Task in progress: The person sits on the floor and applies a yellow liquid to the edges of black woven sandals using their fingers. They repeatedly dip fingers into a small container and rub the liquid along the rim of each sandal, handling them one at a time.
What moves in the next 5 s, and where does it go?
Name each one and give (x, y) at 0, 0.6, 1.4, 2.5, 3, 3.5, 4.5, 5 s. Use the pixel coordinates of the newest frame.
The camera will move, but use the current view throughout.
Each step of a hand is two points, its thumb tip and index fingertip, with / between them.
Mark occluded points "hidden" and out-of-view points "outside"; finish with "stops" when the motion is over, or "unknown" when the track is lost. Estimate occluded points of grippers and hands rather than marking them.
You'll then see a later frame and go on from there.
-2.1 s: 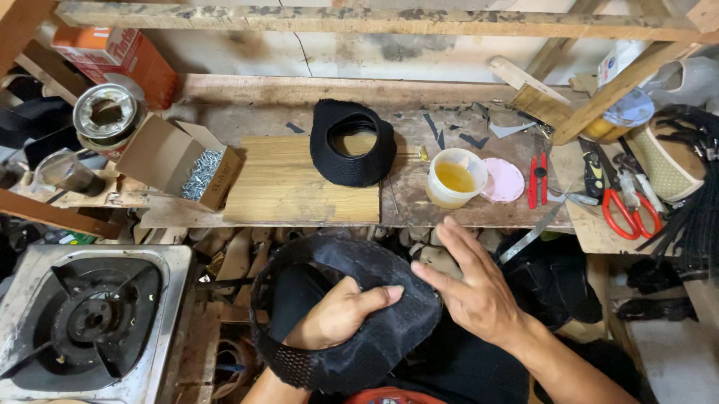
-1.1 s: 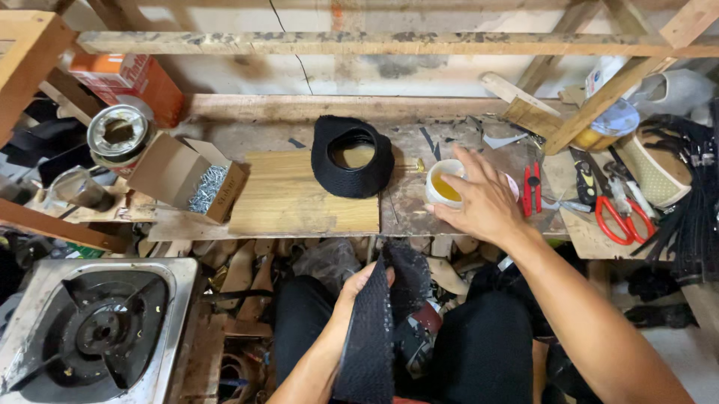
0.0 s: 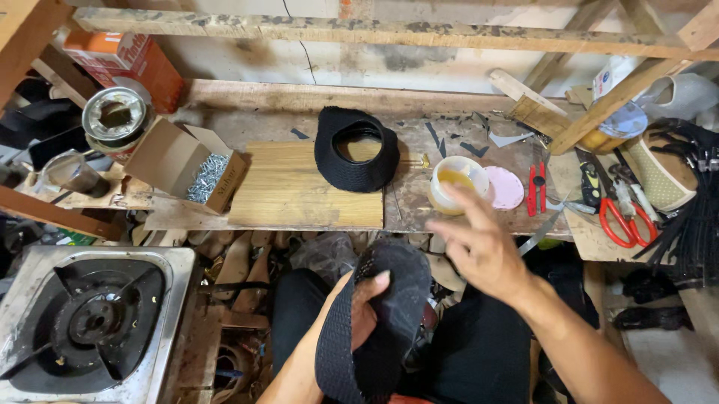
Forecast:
black woven sandal upper: (374, 323) (368, 312) (369, 307) (381, 305) (377, 305) (381, 298) stops
left hand: (388, 278)/(404, 266) (377, 256)/(389, 247) (373, 254)/(384, 247) (396, 265)/(408, 248) (392, 260)/(396, 244) (393, 257)/(402, 254) (398, 258)/(416, 252) (395, 262)/(412, 252)
right hand: (449, 240)/(431, 225) (449, 204)/(459, 205) (452, 223)/(445, 204) (439, 261)/(424, 243) (444, 265)/(423, 257) (431, 244)/(429, 216) (439, 272)/(421, 251) (446, 269)/(429, 257)

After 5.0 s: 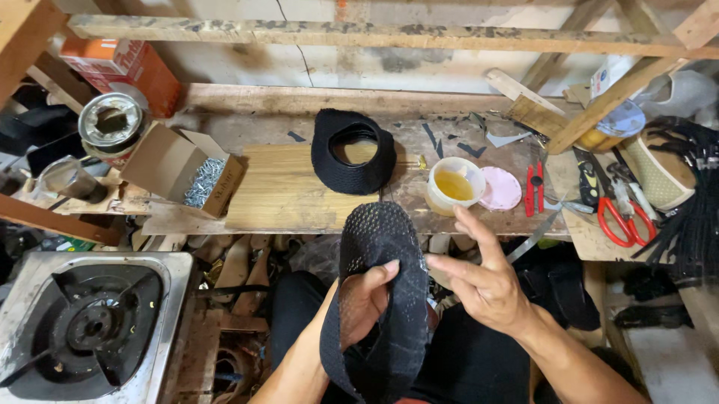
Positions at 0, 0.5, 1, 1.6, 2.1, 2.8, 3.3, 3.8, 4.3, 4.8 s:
black woven sandal upper: (376, 301) (386, 270) (382, 273) (376, 282) (375, 294) (384, 297) (383, 296) (363, 292) (372, 296) (379, 298)
left hand: (393, 264)/(410, 254) (397, 233)/(410, 232) (397, 241)/(397, 265) (391, 254)/(389, 279) (390, 263)/(387, 289) (404, 268)/(419, 279) (400, 272)/(399, 290) (387, 268)/(394, 282) (398, 269)/(407, 280) (400, 266)/(410, 276)
right hand: (445, 271)/(427, 259) (426, 273)/(430, 228) (451, 206)/(454, 184) (427, 212)/(443, 182) (453, 230)/(455, 226) (453, 277)/(433, 265) (428, 291)/(423, 259) (441, 208)/(453, 188) (436, 290)/(416, 272) (444, 290)/(419, 281)

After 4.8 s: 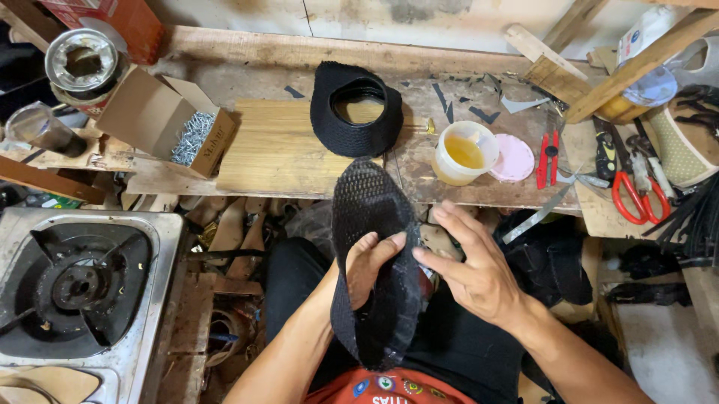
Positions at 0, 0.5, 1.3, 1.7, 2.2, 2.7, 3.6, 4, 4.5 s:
black woven sandal upper: (376, 267) (344, 263) (359, 241) (365, 243) (383, 251) (340, 222) (359, 223) (357, 225) (354, 227)
left hand: (400, 235)/(409, 247) (390, 255)/(399, 251) (398, 233)/(412, 233) (406, 237)/(420, 235) (407, 234)/(415, 232) (386, 240)/(394, 241) (402, 235)/(411, 233) (400, 228)/(409, 222) (403, 221)/(414, 210)
right hand: (444, 262)/(419, 252) (433, 230)/(431, 205) (428, 273)/(414, 249) (448, 254)/(430, 247) (424, 261)/(437, 205) (450, 182)/(463, 165) (440, 263)/(422, 251) (434, 280)/(415, 261) (439, 271)/(421, 273)

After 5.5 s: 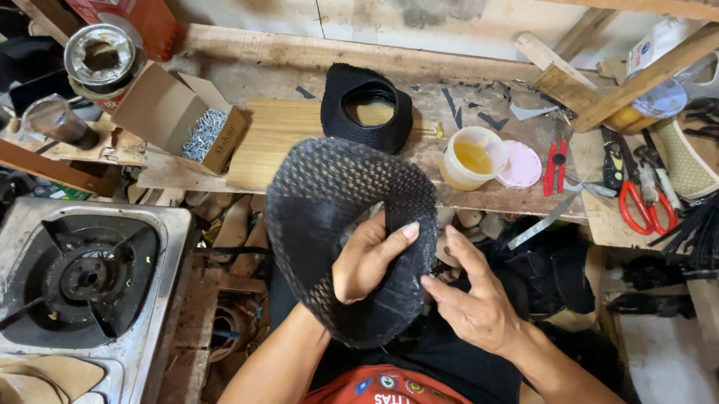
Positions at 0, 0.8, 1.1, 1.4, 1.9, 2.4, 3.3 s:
black woven sandal upper: (352, 238) (375, 263) (390, 242) (394, 253) (445, 276) (353, 255) (587, 393)
left hand: (414, 229)/(424, 223) (417, 237)/(426, 228) (431, 256)/(445, 252) (432, 260)/(446, 264) (414, 234)/(425, 228) (415, 212)/(431, 218) (386, 200)/(400, 188)
right hand: (445, 290)/(431, 278) (460, 275)/(448, 262) (466, 262)/(453, 247) (472, 264)/(460, 249) (444, 310)/(446, 276) (430, 316)/(482, 256) outside

